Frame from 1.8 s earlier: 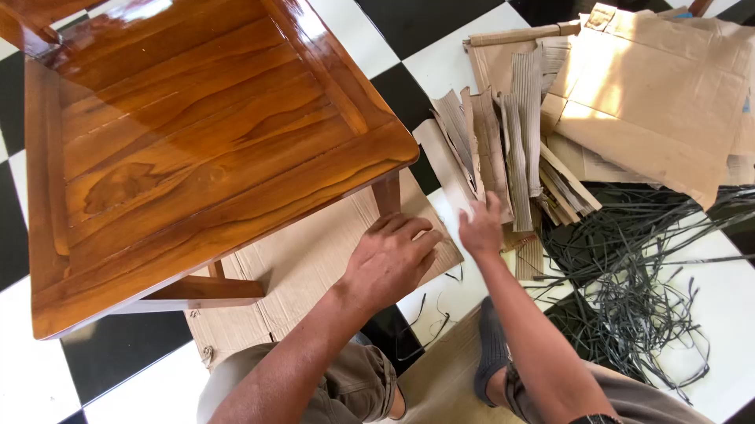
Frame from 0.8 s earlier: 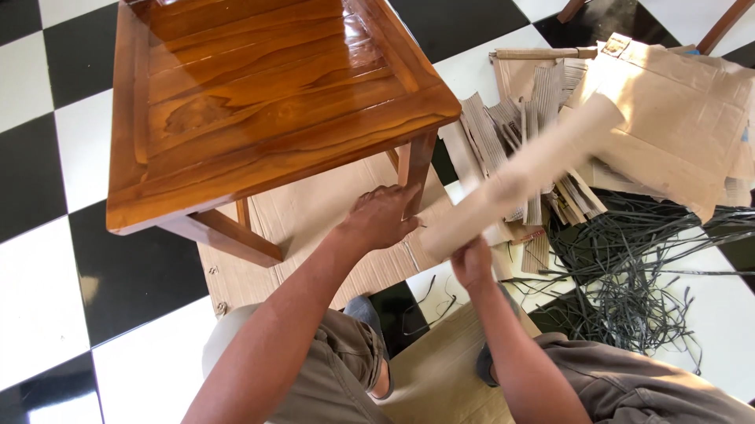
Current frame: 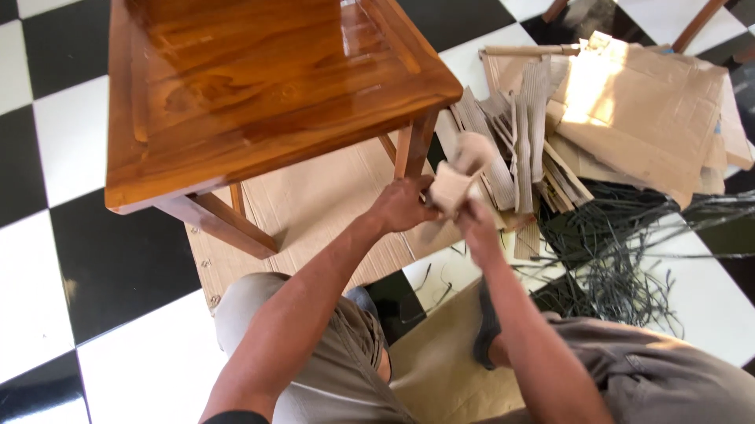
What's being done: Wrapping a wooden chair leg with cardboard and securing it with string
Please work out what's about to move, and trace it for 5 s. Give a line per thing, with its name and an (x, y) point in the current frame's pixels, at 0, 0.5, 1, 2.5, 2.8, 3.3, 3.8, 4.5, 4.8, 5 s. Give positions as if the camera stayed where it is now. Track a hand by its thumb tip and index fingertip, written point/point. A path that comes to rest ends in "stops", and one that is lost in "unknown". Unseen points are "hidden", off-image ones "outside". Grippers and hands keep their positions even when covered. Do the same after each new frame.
curled brown cardboard strip: (454, 186) (461, 167) (435, 176) (423, 158) (406, 169) (409, 157) (405, 157) (410, 157) (407, 148) (408, 146)
left hand: (437, 217)/(433, 201) (445, 201)/(445, 190) (420, 194)/(414, 190) (411, 174)/(407, 175) (395, 174)/(390, 171) (428, 156)/(400, 143) (423, 150)/(394, 138) (422, 160)/(396, 153) (414, 166)/(401, 151) (413, 171)/(393, 145)
right hand: (456, 213)/(455, 200) (464, 205)/(465, 156) (437, 198)/(437, 163) (415, 169)/(423, 139) (403, 166)/(415, 143) (414, 159)/(417, 135) (411, 166)/(416, 136) (411, 165)/(419, 138) (419, 188)/(429, 144) (417, 182)/(426, 137)

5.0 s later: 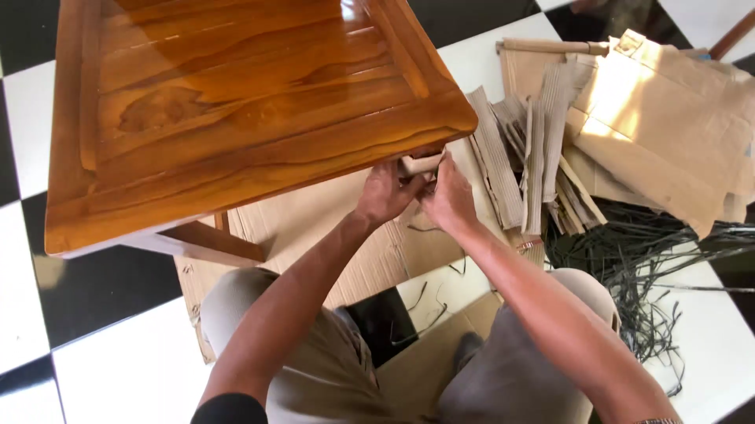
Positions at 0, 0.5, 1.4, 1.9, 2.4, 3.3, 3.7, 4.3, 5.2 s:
curled brown cardboard strip: (420, 168) (424, 176) (421, 179) (423, 185) (413, 207) stops
black tying string: (422, 230) (422, 230) (422, 230) (422, 230) (422, 230) (422, 230) (422, 230) (422, 230) (449, 249)
left hand: (424, 199)/(405, 169) (424, 178)/(408, 172) (437, 195)/(410, 175) (436, 195)/(410, 188) (423, 210)/(414, 184) (401, 238)/(374, 204) (409, 288)/(405, 268) (437, 310)/(429, 294) (452, 245)/(452, 235)
right hand: (428, 213)/(441, 166) (421, 191)/(430, 167) (421, 204)/(437, 167) (418, 200)/(432, 177) (413, 217)/(423, 190) (479, 235)/(478, 221) (491, 262)/(491, 252) (439, 317)/(438, 301) (444, 260)/(447, 253)

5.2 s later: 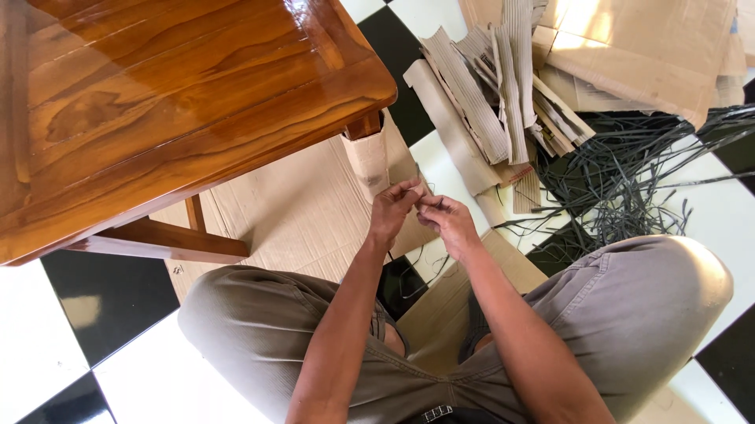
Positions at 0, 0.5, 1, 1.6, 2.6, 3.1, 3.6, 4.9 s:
curled brown cardboard strip: (368, 159) (368, 159) (368, 159) (368, 159) (364, 134) (366, 135) (360, 153) (367, 147)
black tying string: (419, 194) (403, 199) (421, 213) hidden hidden hidden hidden (367, 146)
left hand: (420, 189)/(421, 180) (401, 184)/(400, 184) (419, 225)/(419, 220) (356, 184)/(337, 152) (378, 151)/(358, 140) (367, 159)/(357, 139) (339, 138)/(341, 138) (357, 151)/(357, 152)
right hand: (420, 208)/(422, 200) (423, 235)/(416, 228) (423, 194)/(423, 192) (450, 92)/(455, 93) (352, 145)/(370, 125) (348, 146)/(373, 121) (355, 149)/(373, 121) (364, 136)/(386, 125)

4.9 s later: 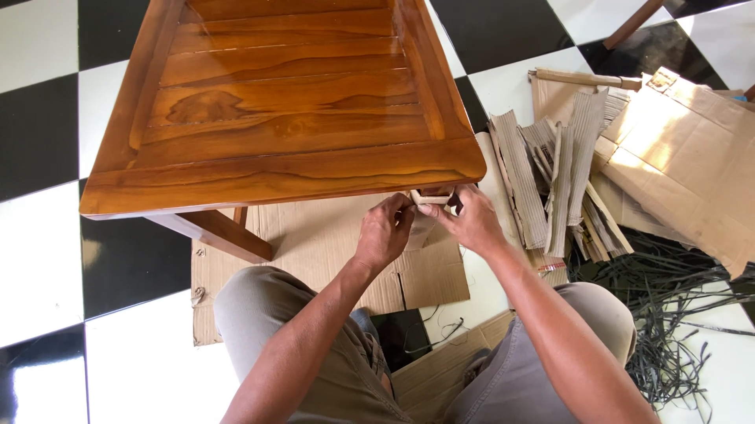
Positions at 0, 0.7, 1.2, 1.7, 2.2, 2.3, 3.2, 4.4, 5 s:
black tying string: (422, 210) (421, 207) (426, 206) (433, 207) (438, 205) (439, 205) (439, 216) (445, 217) (428, 214)
left hand: (412, 211)/(412, 213) (420, 213)/(418, 220) (423, 211)/(422, 215) (428, 214)/(427, 222) (428, 208)/(432, 218) (429, 208)/(433, 218) (445, 223)/(437, 236) (447, 223)/(443, 230) (446, 231)/(446, 233)
right hand: (424, 201)/(444, 195) (423, 206)/(440, 194) (429, 202)/(441, 197) (438, 201)/(445, 197) (451, 211)/(448, 202) (448, 214)/(447, 206) (448, 223)/(444, 225) (456, 228)/(451, 226) (435, 218)/(435, 213)

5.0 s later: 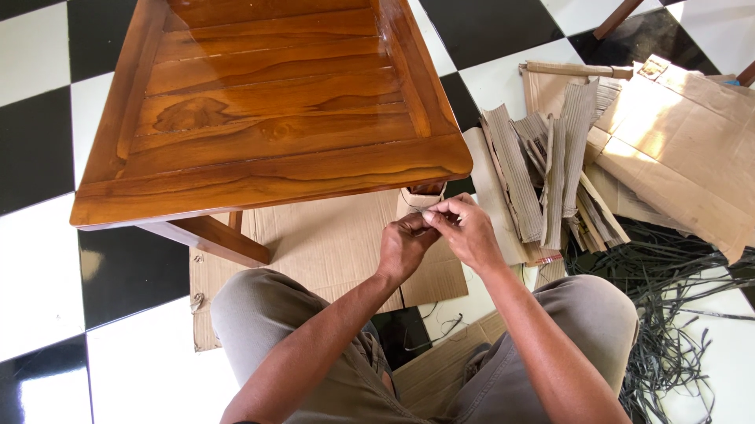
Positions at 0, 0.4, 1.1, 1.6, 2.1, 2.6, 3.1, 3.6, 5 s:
left hand: (441, 229)/(441, 231) (428, 224)/(432, 218) (432, 220)/(432, 221) (429, 216)/(427, 222) (438, 230)/(395, 190) (441, 214)/(408, 186) (444, 204)/(415, 182) (429, 220)/(427, 186) (397, 206)/(400, 187)
right hand: (429, 217)/(429, 211) (431, 209)/(432, 210) (438, 211)/(435, 208) (439, 213)/(433, 210) (437, 208)/(435, 208) (444, 207)/(439, 208) (437, 214)/(437, 213) stops

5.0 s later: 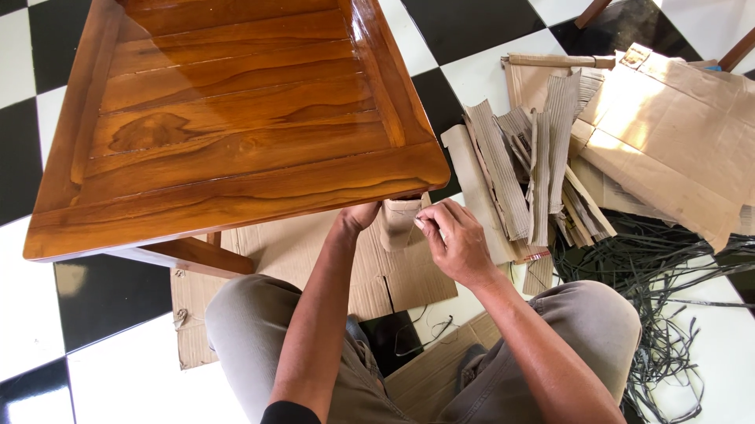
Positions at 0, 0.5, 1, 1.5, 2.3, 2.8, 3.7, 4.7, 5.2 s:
left hand: (382, 210)/(385, 191) (370, 199)/(367, 189) (384, 218)/(385, 219) (407, 217)/(409, 220) (411, 220)/(411, 226) (414, 221)/(413, 224) (413, 227)/(411, 218) (410, 227)/(411, 230) (412, 231)/(413, 235)

